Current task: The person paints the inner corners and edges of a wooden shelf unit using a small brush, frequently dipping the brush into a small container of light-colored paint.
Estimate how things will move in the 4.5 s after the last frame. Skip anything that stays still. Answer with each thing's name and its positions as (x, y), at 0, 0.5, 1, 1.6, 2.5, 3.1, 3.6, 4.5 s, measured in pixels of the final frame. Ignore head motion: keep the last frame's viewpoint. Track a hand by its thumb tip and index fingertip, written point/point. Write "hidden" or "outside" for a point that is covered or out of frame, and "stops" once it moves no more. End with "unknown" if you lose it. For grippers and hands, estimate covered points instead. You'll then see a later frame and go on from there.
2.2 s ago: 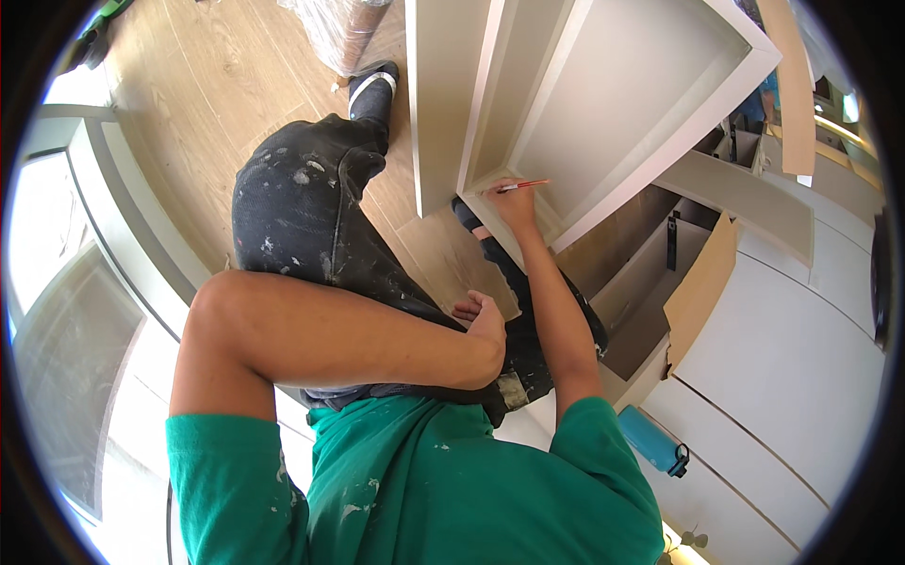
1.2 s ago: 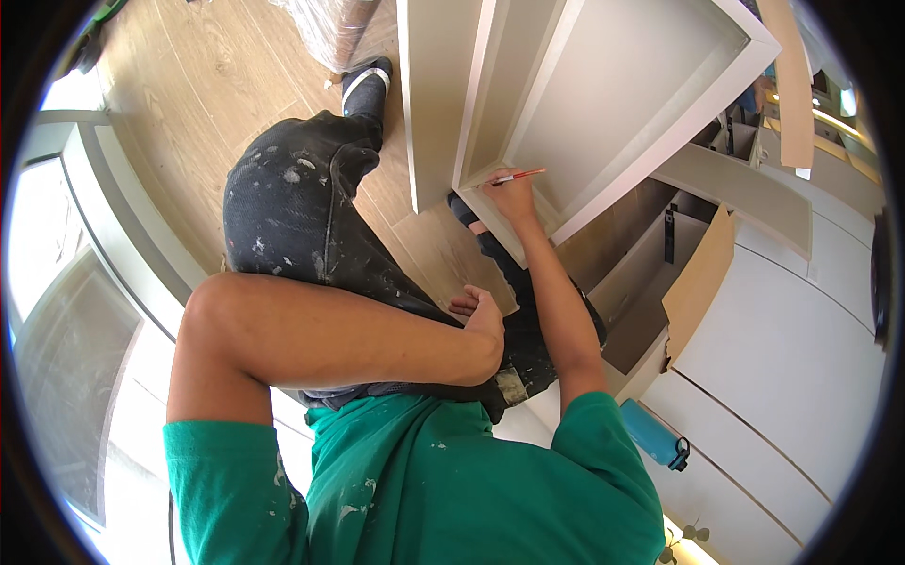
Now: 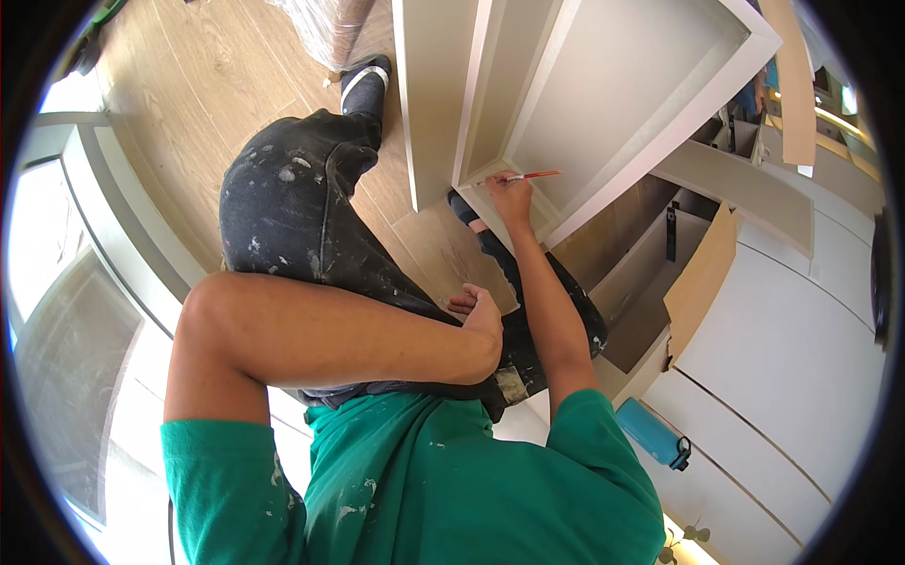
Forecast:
thin red and white paintbrush: (519, 177) (514, 171) (510, 175) (503, 164) (506, 170) (510, 176) (561, 304) (613, 378)
right hand: (489, 178)/(492, 180) (485, 176)/(489, 176) (488, 184)/(492, 184) (484, 176)/(487, 176) (482, 178)/(486, 176) (491, 189)/(496, 189) (527, 285)/(525, 273) (603, 364)/(607, 350)

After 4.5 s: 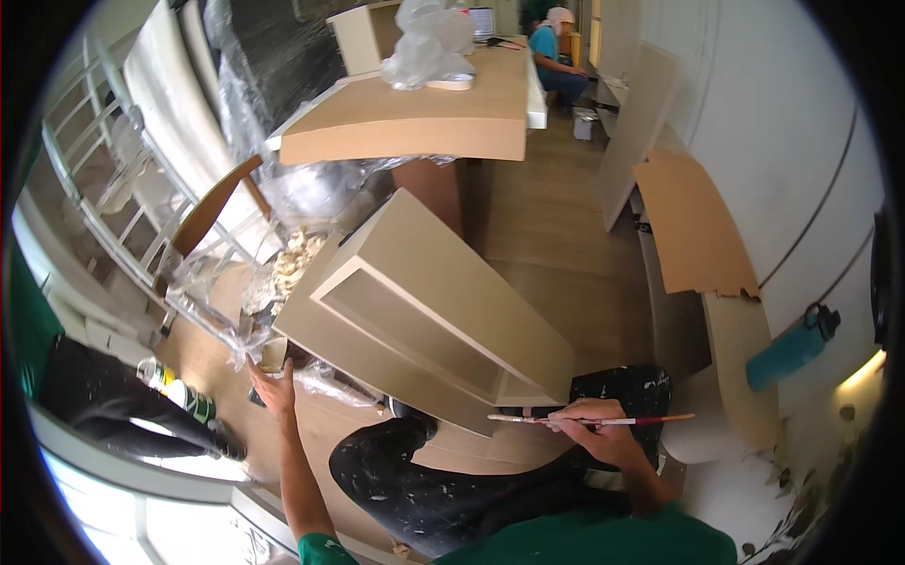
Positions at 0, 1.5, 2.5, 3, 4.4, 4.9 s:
thin red and white paintbrush: (591, 421) (433, 380) (412, 309) (416, 284) (462, 342) (500, 357)
small container of beige paint: (271, 356) (406, 416) (346, 354) (360, 356) (293, 358) (306, 371)
left hand: (290, 362)/(247, 352) (340, 419)/(380, 376) (306, 346)/(327, 318) (321, 343)/(344, 317) (256, 360)/(268, 334) (247, 368)/(252, 343)
right hand: (566, 423)/(556, 414) (451, 392)/(425, 355) (371, 333)/(369, 329) (396, 314)/(388, 311) (460, 388)/(459, 384) (510, 378)/(515, 374)

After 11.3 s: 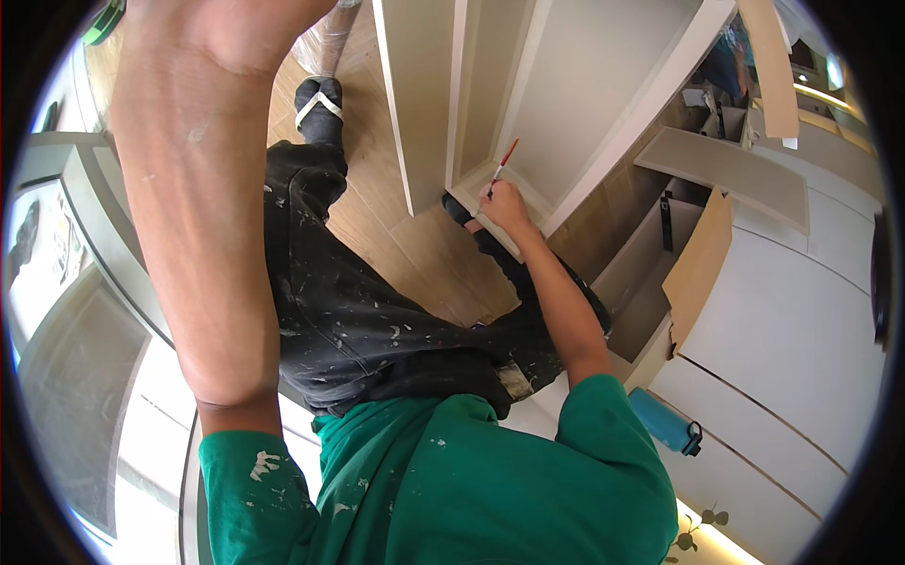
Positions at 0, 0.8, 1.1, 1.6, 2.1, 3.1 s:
thin red and white paintbrush: (495, 178) (767, 254) (765, 191) (771, 206) (773, 234) (491, 169)
small container of beige paint: hidden outside (542, 45) (543, 46) (541, 41) hidden
right hand: (485, 195)/(485, 194) (719, 202)/(737, 185) (683, 112)/(678, 92) (703, 146)/(708, 128) (708, 175)/(720, 160) (490, 202)/(497, 196)

